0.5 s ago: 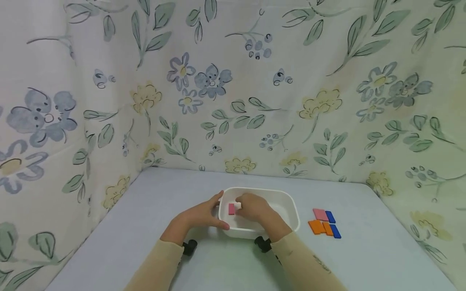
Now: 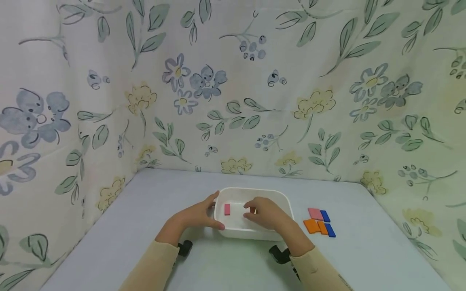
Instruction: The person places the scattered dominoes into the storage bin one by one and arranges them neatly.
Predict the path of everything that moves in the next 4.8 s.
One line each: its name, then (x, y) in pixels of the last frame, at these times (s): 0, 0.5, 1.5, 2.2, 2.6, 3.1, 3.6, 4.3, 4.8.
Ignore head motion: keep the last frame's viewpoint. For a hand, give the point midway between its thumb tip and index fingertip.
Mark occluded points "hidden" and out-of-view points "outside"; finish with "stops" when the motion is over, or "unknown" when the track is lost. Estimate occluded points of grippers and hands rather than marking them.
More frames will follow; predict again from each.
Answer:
right hand: (244, 215) (256, 211) (296, 202) (314, 210) (318, 213) (316, 213) (315, 213) (315, 214) (313, 211)

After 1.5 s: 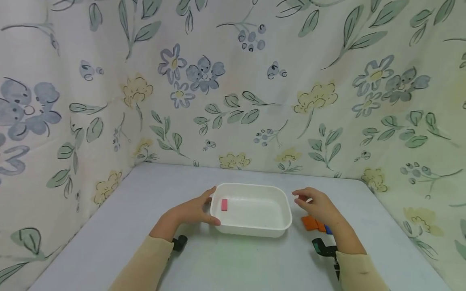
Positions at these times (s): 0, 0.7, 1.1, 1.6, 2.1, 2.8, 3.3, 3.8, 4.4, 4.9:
pink domino: (311, 210) (311, 210) (311, 210) (311, 209) (311, 209) (309, 209) (309, 206) (310, 209) (306, 200) (293, 196)
right hand: (294, 199) (313, 208) (317, 210) (315, 211) (314, 211) (314, 212) (312, 208) (312, 211) (309, 203) (294, 199)

